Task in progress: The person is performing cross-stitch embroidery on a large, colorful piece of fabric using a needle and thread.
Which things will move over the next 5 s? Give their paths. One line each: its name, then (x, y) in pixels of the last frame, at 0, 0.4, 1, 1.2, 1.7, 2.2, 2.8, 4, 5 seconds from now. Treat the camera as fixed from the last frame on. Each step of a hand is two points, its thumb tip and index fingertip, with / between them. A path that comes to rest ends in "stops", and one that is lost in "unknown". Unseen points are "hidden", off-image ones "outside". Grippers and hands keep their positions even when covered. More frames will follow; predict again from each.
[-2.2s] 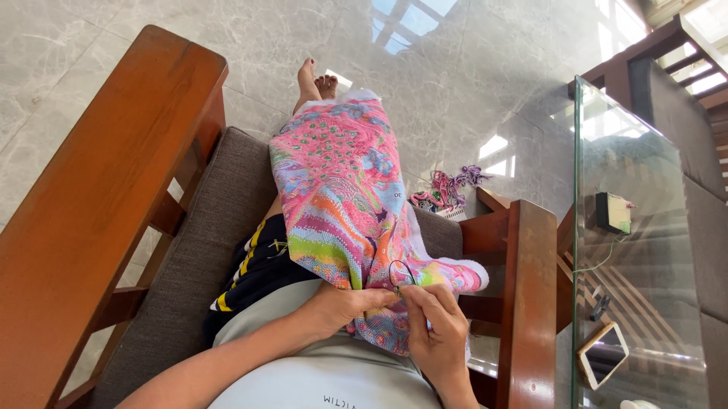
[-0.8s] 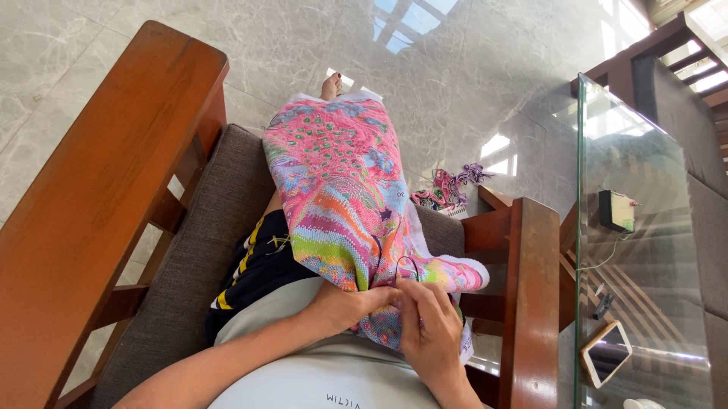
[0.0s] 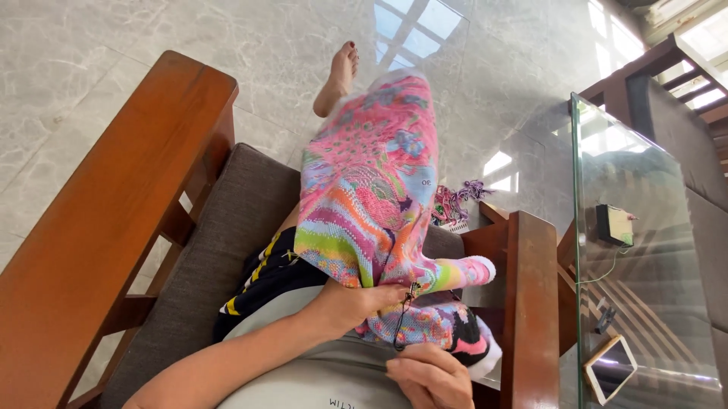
colorful cross-stitch fabric: (375, 204) (350, 197) stops
needle with black thread: (402, 318) (383, 304) (389, 307) (390, 307) (391, 312) (389, 312) (391, 313) (452, 287) (425, 259)
left hand: (411, 288)/(414, 261) (389, 271)/(386, 242) (395, 280)/(386, 272) (396, 282)/(384, 277) (398, 278)/(390, 255) (398, 279)/(388, 251) (404, 276)/(393, 244) (446, 296)/(428, 301) (433, 249)/(431, 250)
right hand: (392, 367)/(390, 365) (438, 312)/(449, 296) (398, 288)/(401, 282) (402, 289)/(402, 288) (422, 299)/(424, 285) (419, 308)/(415, 312) (417, 319)/(413, 322) (475, 282)/(468, 291) (423, 282)/(434, 267)

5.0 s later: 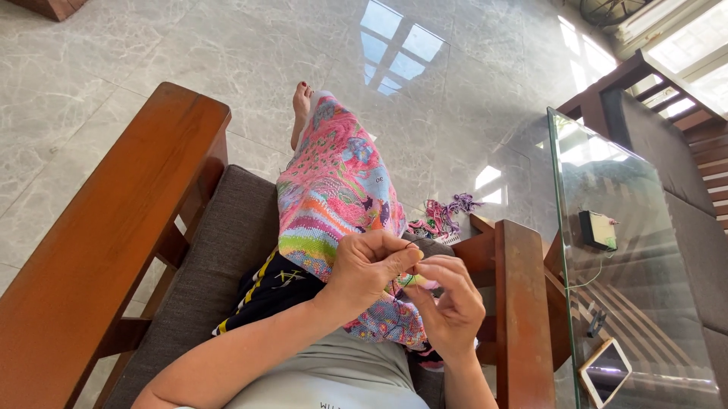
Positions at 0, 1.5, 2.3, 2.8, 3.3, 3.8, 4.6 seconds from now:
needle with black thread: (411, 264) (449, 278) (470, 279) (462, 282) (501, 245) (479, 276) hidden
left hand: (418, 254)/(417, 256) (445, 258)/(446, 263) (449, 279)/(444, 284) (427, 278)/(426, 282) (484, 246)/(473, 273) (434, 278)/(438, 287) (288, 329)/(294, 354)
right hand: (410, 285)/(420, 271) (507, 304)/(505, 293) (538, 290)/(533, 285) (545, 296)/(544, 289) (604, 315)/(597, 307) (583, 277)/(577, 274) (338, 302)/(334, 310)

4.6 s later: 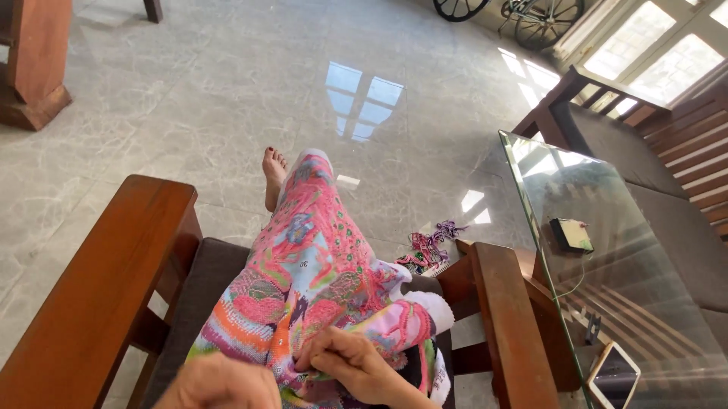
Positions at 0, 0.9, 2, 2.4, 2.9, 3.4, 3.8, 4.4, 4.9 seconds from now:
needle with black thread: hidden (370, 300) (348, 295) (349, 294) (353, 299) (358, 304) (352, 305) (360, 310) (360, 314)
small metal needle threader: hidden hidden hidden hidden hidden (398, 309) (358, 303) (382, 305) (362, 312)
left hand: (252, 390)/outside (356, 306)/(369, 296) (332, 301)/(334, 294) (336, 299)/(338, 291) (341, 297)/(343, 292) (354, 304)/(356, 304) (350, 304)/(349, 311) (358, 312)/(356, 319) (358, 316)/(356, 322)
right hand: (314, 353)/(311, 362) (381, 302)/(378, 298) (569, 318)/(589, 309) (555, 319)/(574, 317) (564, 322)/(565, 332) (409, 308)/(409, 307) (363, 299)/(364, 300) (388, 305)/(387, 313) (367, 311)/(371, 319)

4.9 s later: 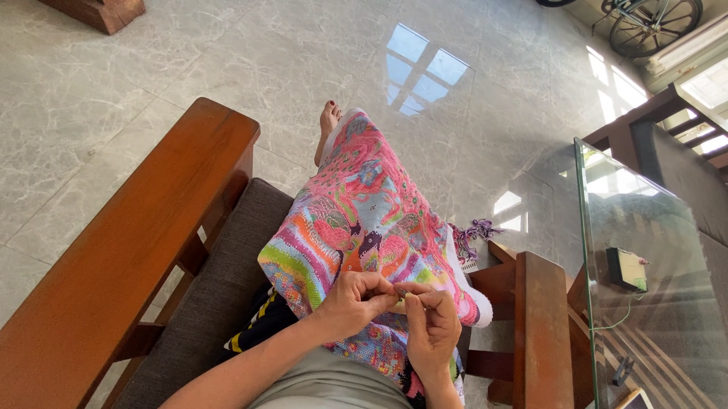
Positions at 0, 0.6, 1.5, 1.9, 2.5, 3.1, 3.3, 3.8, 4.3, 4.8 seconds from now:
needle with black thread: (398, 297) (395, 297) (404, 290) (412, 279) (422, 272) (413, 282) (412, 285) (411, 289) (410, 295) (419, 305)
small metal needle threader: (405, 298) (400, 297) (418, 310) (422, 302) (416, 300) (409, 297) (412, 298) (410, 301) (414, 301) (435, 313)
left hand: (396, 299)/(393, 304) (399, 304)/(398, 305) (394, 280)/(398, 284) (401, 286)/(409, 279) (403, 297)/(420, 281) (409, 308)/(426, 278) (409, 307)/(425, 282) (411, 319)/(428, 276) (411, 329)/(430, 273) (410, 308)/(405, 316)
right hand: (411, 298)/(413, 307) (405, 299)/(408, 308) (425, 309)/(428, 319) (434, 294)/(439, 307) (462, 281)/(464, 292) (417, 298)/(419, 302) (421, 300)/(423, 304) (418, 302)/(423, 308) (421, 303)/(424, 308) (444, 315)/(447, 323)

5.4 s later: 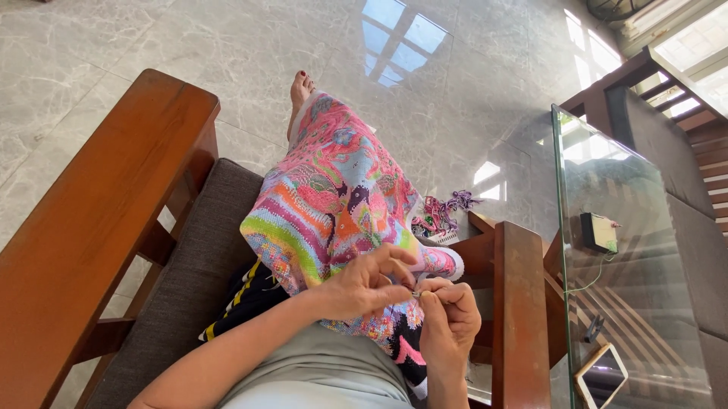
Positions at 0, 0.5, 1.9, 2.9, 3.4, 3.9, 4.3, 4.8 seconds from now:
needle with black thread: (413, 291) (408, 272) (398, 267) (405, 272) (404, 285) (405, 284) (410, 266) (399, 260)
small metal needle threader: (417, 294) (414, 284) (403, 278) (426, 285) (412, 276) (413, 276) (418, 279) (402, 280)
left hand: (407, 296)/(415, 267) (400, 297)/(410, 282) (397, 278)/(400, 272) (393, 273)/(399, 270) (394, 279)/(399, 279) (394, 281)/(399, 282) (401, 292)/(409, 265) (399, 282)/(401, 255)
right hand: (426, 293)/(435, 305) (424, 284)/(428, 298) (410, 282)/(411, 291) (433, 287)/(435, 296) (417, 278)/(420, 289) (419, 277)/(422, 286) (425, 282)/(428, 294) (407, 285)/(408, 293)

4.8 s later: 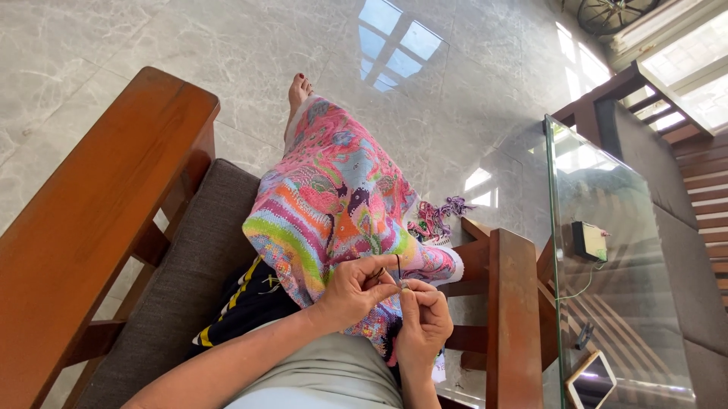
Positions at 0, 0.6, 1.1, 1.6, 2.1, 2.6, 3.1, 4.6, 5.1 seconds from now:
needle with black thread: (398, 267) (398, 270) (397, 270) (396, 274) (393, 270) (402, 281) (405, 286) (395, 278) (395, 278)
small metal needle threader: (402, 286) (400, 289) (400, 291) (401, 289) (399, 292) (428, 301) (472, 271) hidden hidden
left hand: (399, 289)/(400, 261) (396, 287)/(398, 270) (395, 284)/(395, 271) (388, 284)/(374, 288) (393, 280)/(366, 283) (393, 278)/(367, 275) (391, 292)/(381, 275) (387, 280)/(378, 266) (390, 282)/(383, 267)
right hand: (407, 292)/(408, 300) (404, 296)/(403, 304) (401, 296)/(401, 308) (401, 296)/(402, 305) (399, 297)/(400, 306) (431, 309)/(434, 319) (483, 281)/(480, 292) (606, 297)/(620, 286) unknown

